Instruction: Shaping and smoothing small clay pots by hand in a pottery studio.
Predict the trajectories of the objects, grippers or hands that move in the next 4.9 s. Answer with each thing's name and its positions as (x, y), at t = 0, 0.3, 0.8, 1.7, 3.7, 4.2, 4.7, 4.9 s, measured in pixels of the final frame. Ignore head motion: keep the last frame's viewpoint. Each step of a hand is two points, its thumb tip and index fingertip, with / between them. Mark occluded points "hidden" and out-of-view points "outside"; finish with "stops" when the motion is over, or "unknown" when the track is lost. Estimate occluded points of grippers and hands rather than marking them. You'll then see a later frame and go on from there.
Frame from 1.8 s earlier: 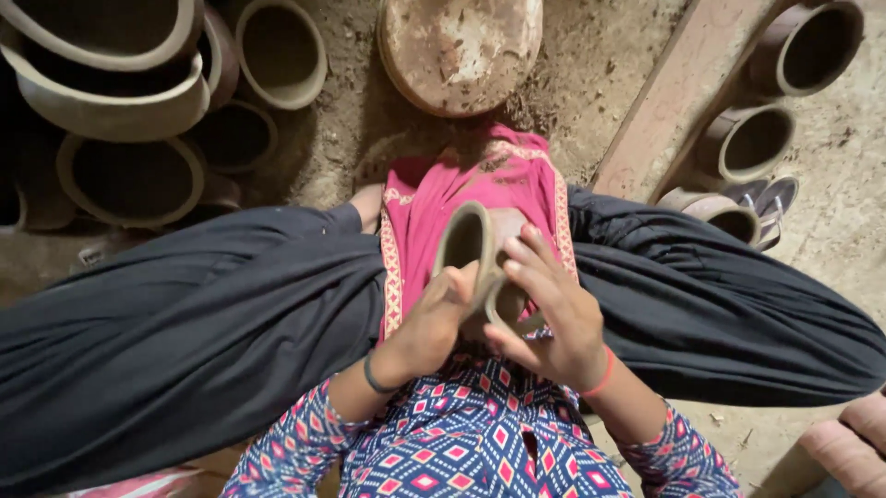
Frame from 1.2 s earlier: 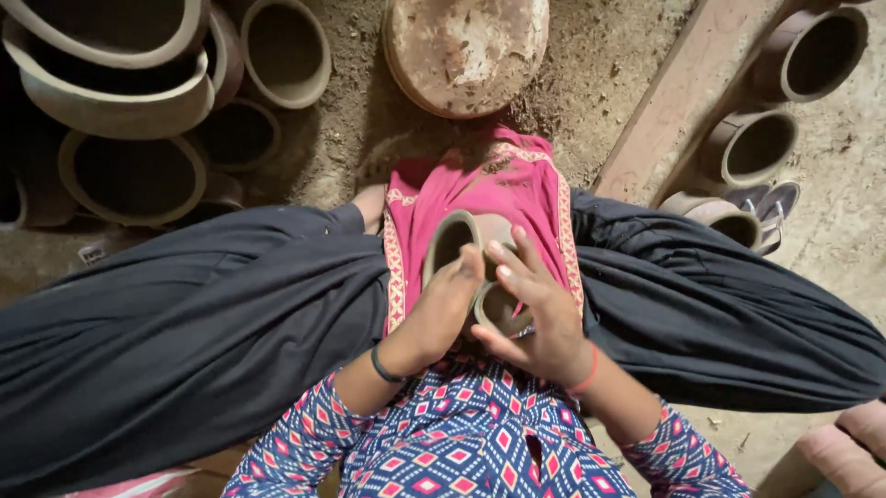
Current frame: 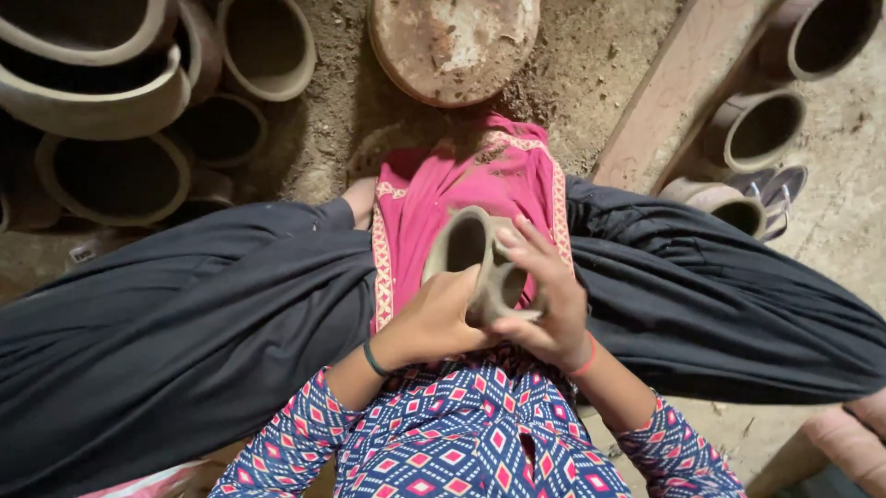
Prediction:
small clay pot: (475, 267) (481, 270) (484, 273) (510, 300) (505, 310) (498, 299) stops
ring-shaped scraping tool: (518, 288) (519, 297) (513, 305) (563, 260) (537, 247) (509, 347) (510, 330) (579, 329)
left hand: (503, 332)/(503, 278) (502, 338)/(506, 284) (511, 337)/(507, 285) (510, 342)/(516, 340) (511, 393)/(506, 365) (501, 391)/(519, 338) (502, 371)/(511, 322) (499, 368)/(508, 328)
right hand: (500, 304)/(526, 240) (505, 326)/(517, 261) (492, 334)/(508, 268) (587, 264)/(555, 226) (573, 233)/(527, 220) (478, 379)/(506, 306) (491, 349)/(509, 286) (548, 362)/(545, 294)

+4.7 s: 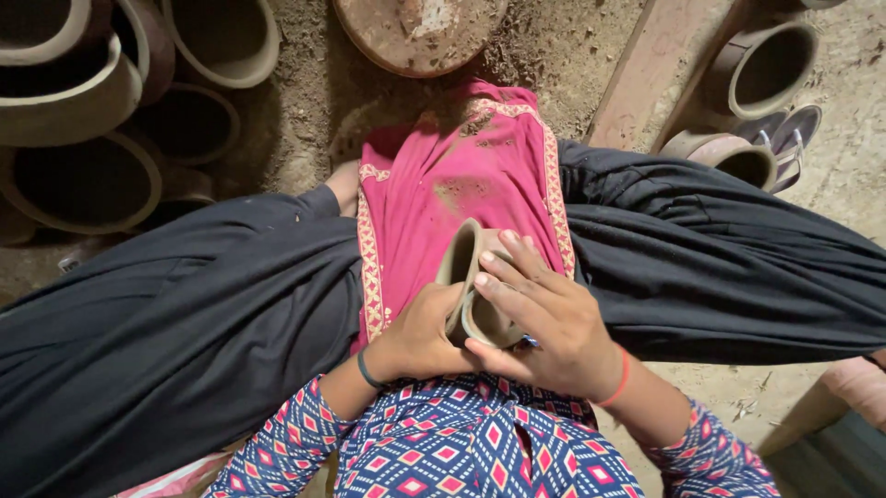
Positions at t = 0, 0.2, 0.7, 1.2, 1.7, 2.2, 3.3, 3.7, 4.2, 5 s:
small clay pot: (480, 279) (480, 281) (478, 281) (481, 290) (484, 296) (480, 301) (486, 279) (485, 285) (484, 284) (490, 290)
ring-shaped scraping tool: (494, 318) (566, 312) (565, 282) (526, 307) (564, 316) (602, 239) (493, 316) (508, 323) (518, 312) (556, 314)
left hand: (492, 359)/(500, 308) (489, 356)/(497, 314) (495, 362)/(501, 321) (502, 376)/(503, 341) (501, 377)/(489, 346) (497, 382)/(487, 353) (462, 285)/(503, 302) (458, 283)/(504, 302) (467, 290)/(485, 319) (507, 374)/(503, 340)
right hand: (476, 339)/(489, 272) (537, 348)/(528, 277) (540, 327)/(539, 256) (512, 359)/(510, 263) (553, 349)/(538, 283) (570, 260)/(560, 214) (474, 341)/(484, 277) (494, 359)/(501, 277) (519, 346)/(510, 277) (540, 357)/(527, 276)

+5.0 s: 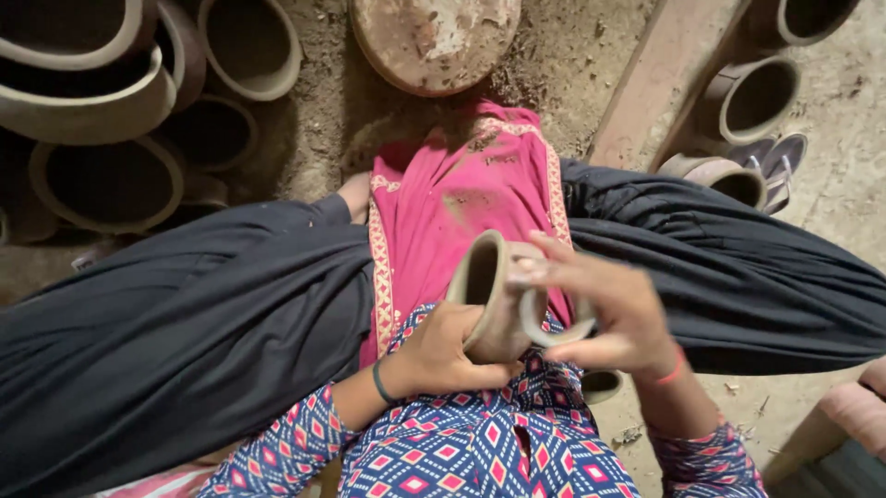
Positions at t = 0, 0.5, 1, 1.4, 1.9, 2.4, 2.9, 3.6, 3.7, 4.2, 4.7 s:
ring-shaped scraping tool: (558, 314) (555, 314) (566, 272) (548, 253) (499, 315) (578, 301) (561, 300) (509, 380) (522, 352) (555, 251) (491, 325)
left hand: (510, 375)/(506, 343) (506, 369)/(504, 337) (511, 383)/(493, 355) (512, 364)/(506, 335) (468, 298)/(502, 324) (499, 370)/(501, 334) (503, 362)/(505, 329) (505, 357)/(502, 322) (505, 363)/(500, 328) (500, 355)/(493, 349) (460, 290)/(511, 293)
right hand: (543, 356)/(530, 277) (552, 347)/(540, 274) (548, 304)/(541, 247) (536, 267)/(541, 214) (474, 338)/(484, 279) (544, 342)/(534, 274) (533, 339)/(531, 277) (509, 410)/(497, 323) (515, 386)/(499, 305) (557, 273)/(545, 215) (465, 350)/(482, 283)

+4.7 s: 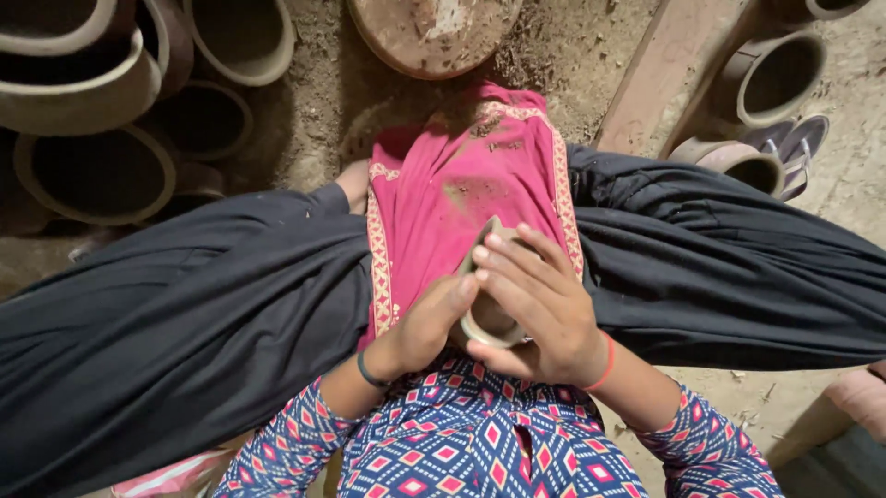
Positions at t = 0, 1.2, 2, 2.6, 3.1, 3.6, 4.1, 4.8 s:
small clay pot: (491, 284) (495, 290) (493, 281) (494, 290) (490, 286) (493, 299) (482, 275) (502, 309)
ring-shaped scraping tool: (493, 317) (530, 295) (534, 297) (529, 264) (521, 242) (520, 263) (504, 280) (539, 316)
left hand: (462, 280)/(515, 283) (495, 316)/(518, 307) (516, 356)/(519, 312) (464, 331)/(504, 316) (486, 316)/(502, 312) (491, 363)/(496, 336) (472, 291)/(506, 277) (460, 336)/(508, 344)
right hand: (467, 343)/(484, 273) (528, 326)/(517, 255) (529, 336)/(520, 260) (525, 280)/(505, 233) (507, 259)/(513, 201) (510, 248)/(496, 232) (486, 300)/(495, 240) (511, 336)/(522, 252)

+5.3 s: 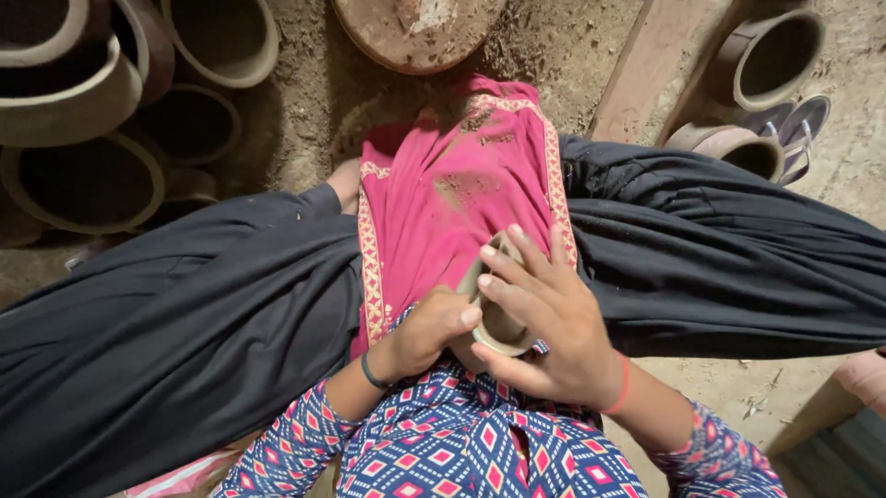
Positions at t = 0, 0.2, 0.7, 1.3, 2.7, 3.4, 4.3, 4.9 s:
small clay pot: (491, 299) (493, 299) (492, 302) (492, 303) (488, 287) (489, 276) (304, 121) outside
ring-shaped scraping tool: (504, 324) (532, 325) (531, 326) (560, 287) hidden hidden hidden hidden
left hand: (478, 317)/(506, 328) (499, 372)/(504, 342) (509, 385)/(511, 359) (514, 377)/(515, 349) (434, 274)/(507, 265) (501, 335)/(481, 326) (258, 104)/(283, 106) (415, 15)/(384, 29)
right hand: (483, 347)/(487, 280) (527, 359)/(510, 289) (520, 355)/(501, 288) (549, 322)/(521, 263) (475, 330)/(479, 286) (510, 223)/(486, 212) outside outside

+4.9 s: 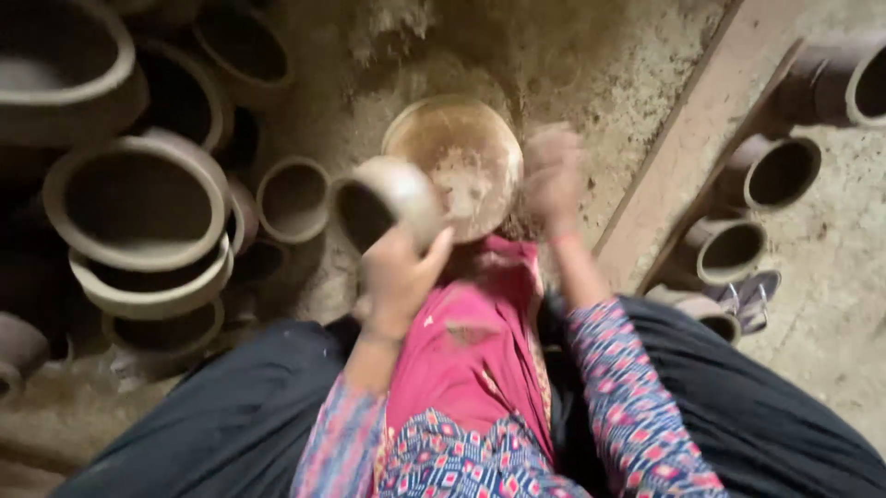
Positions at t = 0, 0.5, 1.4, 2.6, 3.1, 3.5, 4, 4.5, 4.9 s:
small clay pot: (389, 209) (446, 193) (452, 188) (457, 189) (442, 207) (467, 195) (443, 210) (442, 201) (438, 190)
ring-shaped scraping tool: hidden (494, 174) (494, 146) (502, 181) (474, 181) (449, 180) (502, 262) (416, 180) (476, 158)
left hand: (446, 232)/(418, 237) (479, 214)/(474, 205) (476, 219)/(471, 182) (498, 210)/(481, 178) (484, 259)/(492, 231) (481, 246)/(489, 228) (490, 221)/(474, 189) (412, 170)/(405, 147) (404, 174)/(402, 138)
right hand: (528, 174)/(535, 144) (521, 171)/(490, 141) (516, 124)/(476, 115) (518, 176)/(493, 143) (402, 227)/(388, 221) (449, 206)/(428, 172) (501, 256)/(503, 216) (406, 184)/(400, 146) (460, 183)/(458, 138)

